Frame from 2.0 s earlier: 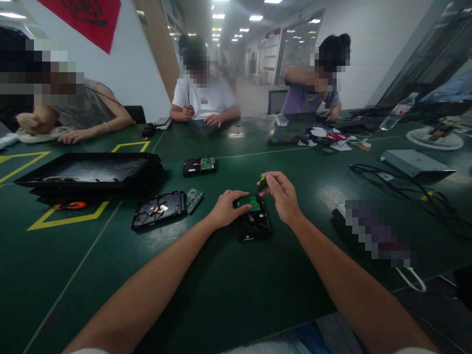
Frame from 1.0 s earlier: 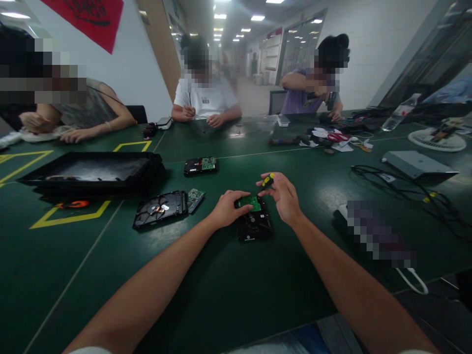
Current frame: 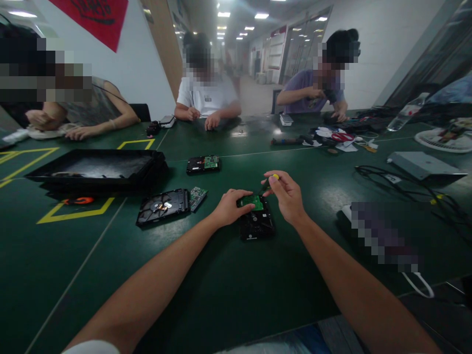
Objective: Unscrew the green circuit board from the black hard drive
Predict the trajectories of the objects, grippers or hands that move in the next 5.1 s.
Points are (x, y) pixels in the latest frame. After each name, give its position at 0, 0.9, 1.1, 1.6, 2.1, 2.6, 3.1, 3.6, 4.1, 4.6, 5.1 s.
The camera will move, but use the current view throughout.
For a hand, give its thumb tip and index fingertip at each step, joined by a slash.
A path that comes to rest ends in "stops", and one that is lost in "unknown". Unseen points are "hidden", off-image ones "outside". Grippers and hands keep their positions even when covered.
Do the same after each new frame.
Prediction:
right hand: (271, 178)/(266, 176) (276, 176)/(267, 175) (274, 177)/(265, 175) (269, 182)/(275, 169) (267, 187)/(271, 173) (265, 184)/(271, 169) (266, 184)/(272, 166) (264, 190)/(272, 170) stops

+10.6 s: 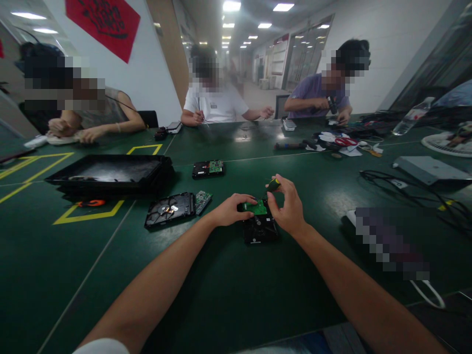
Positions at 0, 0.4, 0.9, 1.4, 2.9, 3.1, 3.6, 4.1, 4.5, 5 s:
left hand: (252, 215)/(257, 203) (252, 215)/(257, 203) (253, 215)/(257, 203) (252, 215)/(258, 203) (252, 216)/(250, 211) (252, 216)/(246, 211) (252, 215)/(243, 211) stops

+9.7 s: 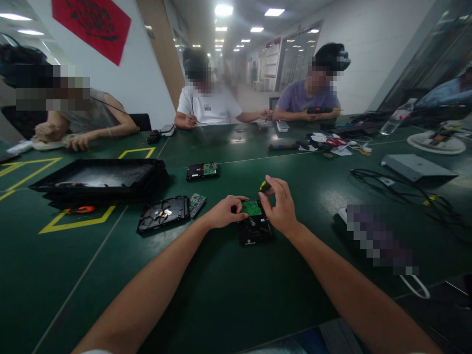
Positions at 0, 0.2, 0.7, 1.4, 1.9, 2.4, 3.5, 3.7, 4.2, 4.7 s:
yellow and black screwdriver: (263, 188) (264, 187) (263, 188) (264, 188) (263, 188) (265, 189) (274, 186) (281, 186) (284, 199) (280, 218)
right hand: (264, 195)/(267, 176) (263, 195)/(267, 175) (264, 195)/(266, 176) (263, 195)/(266, 176) (263, 195)/(266, 176) (263, 195)/(268, 175) (271, 192)/(279, 171) (276, 191)/(284, 170) (276, 192)/(274, 181) (268, 202)/(266, 201)

